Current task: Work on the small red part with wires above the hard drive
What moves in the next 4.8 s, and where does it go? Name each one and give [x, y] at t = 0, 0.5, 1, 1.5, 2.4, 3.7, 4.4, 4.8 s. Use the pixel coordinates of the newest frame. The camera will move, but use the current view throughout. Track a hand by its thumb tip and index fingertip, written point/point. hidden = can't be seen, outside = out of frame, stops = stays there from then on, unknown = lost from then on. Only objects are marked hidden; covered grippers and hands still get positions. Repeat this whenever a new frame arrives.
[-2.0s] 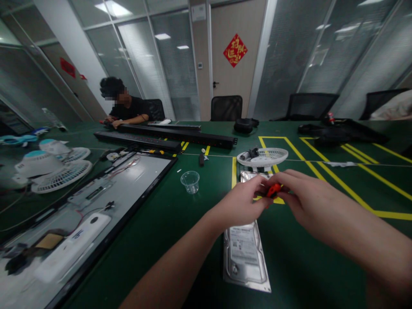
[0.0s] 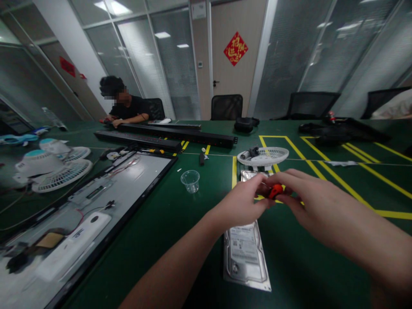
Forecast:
left hand: [275, 203]/[278, 192] [283, 212]/[276, 197] [270, 199]/[276, 186] [284, 213]/[278, 196] [282, 209]/[278, 193] [278, 210]/[276, 200] [281, 211]/[277, 196] [277, 205]/[277, 195]
right hand: [281, 191]/[269, 188] [268, 190]/[275, 195] [283, 189]/[269, 185] [266, 190]/[273, 195] [272, 191]/[273, 193] [262, 191]/[278, 201] [268, 190]/[271, 193] [266, 193]/[280, 192]

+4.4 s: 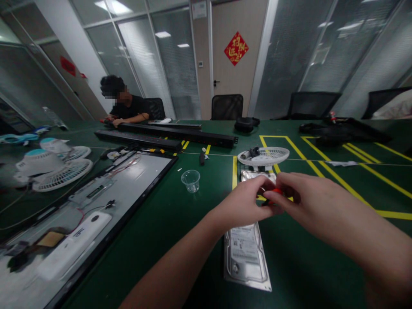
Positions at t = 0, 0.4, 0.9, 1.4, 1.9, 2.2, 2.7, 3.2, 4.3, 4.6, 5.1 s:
left hand: [282, 211]/[278, 196] [278, 205]/[278, 195] [283, 210]/[279, 194] [278, 205]/[282, 195] [283, 212]/[280, 196] [278, 207]/[279, 199] [280, 205]/[280, 192] [273, 204]/[276, 197] [278, 202]/[276, 190] [276, 200]/[277, 184] [277, 206]/[276, 198]
right hand: [270, 190]/[273, 193] [267, 193]/[281, 192] [275, 192]/[273, 194] [271, 197]/[271, 191] [271, 192]/[276, 195] [265, 196]/[280, 195] [278, 189]/[271, 191] [263, 195]/[277, 194] [270, 192]/[274, 189] [283, 188]/[267, 183] [265, 189]/[279, 196]

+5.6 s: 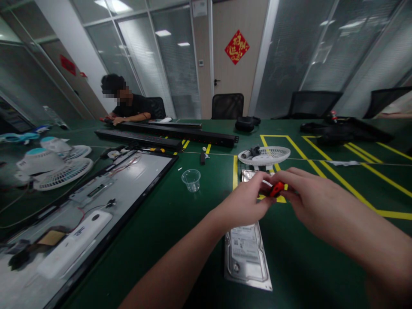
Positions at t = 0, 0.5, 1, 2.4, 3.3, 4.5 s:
left hand: [278, 201]/[278, 185] [281, 206]/[277, 197] [278, 200]/[279, 186] [278, 205]/[278, 195] [278, 206]/[276, 199] [276, 200]/[279, 188]
right hand: [284, 189]/[269, 183] [265, 190]/[281, 194] [284, 188]/[269, 185] [267, 193]/[278, 192] [267, 193]/[278, 194] [271, 193]/[276, 187]

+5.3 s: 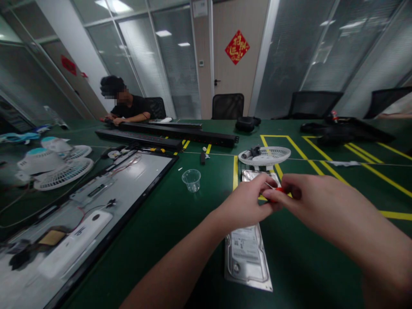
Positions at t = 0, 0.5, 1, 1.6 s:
left hand: [282, 206]/[280, 193] [280, 203]/[281, 183] [282, 206]/[279, 194] [285, 208]/[283, 188]
right hand: [265, 190]/[281, 195] [284, 188]/[269, 185] [268, 190]/[279, 194] [279, 190]/[271, 189]

